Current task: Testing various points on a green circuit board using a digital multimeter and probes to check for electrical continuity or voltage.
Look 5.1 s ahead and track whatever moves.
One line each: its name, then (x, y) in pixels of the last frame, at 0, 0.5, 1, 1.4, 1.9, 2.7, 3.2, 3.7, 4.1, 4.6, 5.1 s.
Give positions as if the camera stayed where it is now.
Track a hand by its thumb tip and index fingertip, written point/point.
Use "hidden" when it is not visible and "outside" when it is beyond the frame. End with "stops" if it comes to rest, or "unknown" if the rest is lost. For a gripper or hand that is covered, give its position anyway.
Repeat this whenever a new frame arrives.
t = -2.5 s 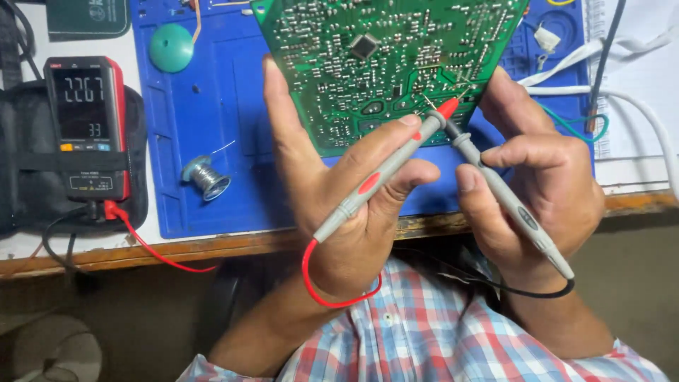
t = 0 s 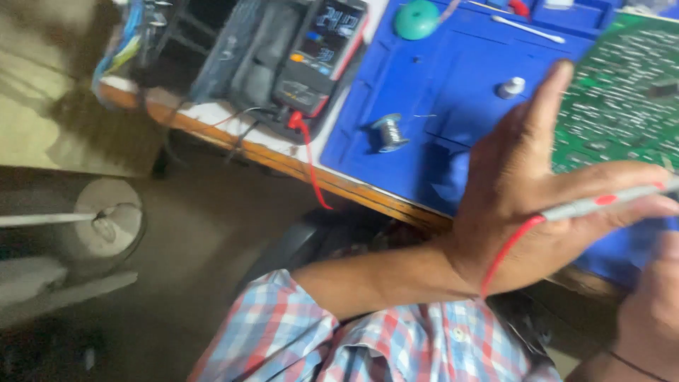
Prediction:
red and grey multimeter probe: (621, 196) (579, 194) (575, 198) (602, 193) outside outside outside (675, 132) (587, 197) (520, 229) (513, 234)
green circuit board: (626, 95) (621, 109) (632, 107) (650, 108) (646, 116) stops
left hand: (620, 179)/(615, 150) (630, 203)/(623, 171) (623, 210)/(590, 175) (645, 208)/(591, 173) outside/(676, 164) outside outside/(675, 141) outside/(678, 136) (642, 222)/(604, 169) (546, 239)/(551, 205) (538, 242)/(536, 210)

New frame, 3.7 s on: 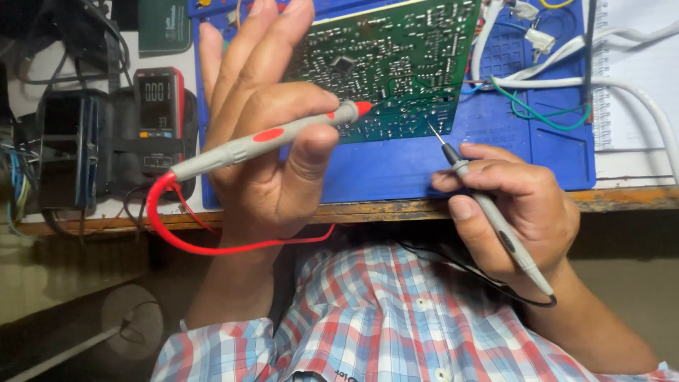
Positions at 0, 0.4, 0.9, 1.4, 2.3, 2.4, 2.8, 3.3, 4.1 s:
red and grey multimeter probe: (271, 138) (260, 205) (289, 227) (290, 231) (293, 232) (294, 231) (290, 234) (298, 234) (323, 226)
black and grey multimeter probe: (495, 218) (492, 218) (483, 225) (583, 193) (591, 191) (591, 192) (558, 212) (507, 214) (670, 196)
left hand: (321, 134)/(335, 112) (272, 220)/(297, 163) (303, 228)/(315, 193) (305, 232)/(313, 199) (311, 230)/(317, 197) (310, 230)/(317, 197) (308, 232)/(319, 200) (318, 232)/(326, 199) (343, 219)/(345, 188)
right hand: (460, 197)/(477, 176) (459, 197)/(477, 179) (466, 210)/(479, 193) (578, 167)/(591, 139) (591, 161)/(590, 134) (591, 162)/(589, 135) (545, 190)/(564, 159) (483, 197)/(498, 176) (677, 199)/(652, 153)

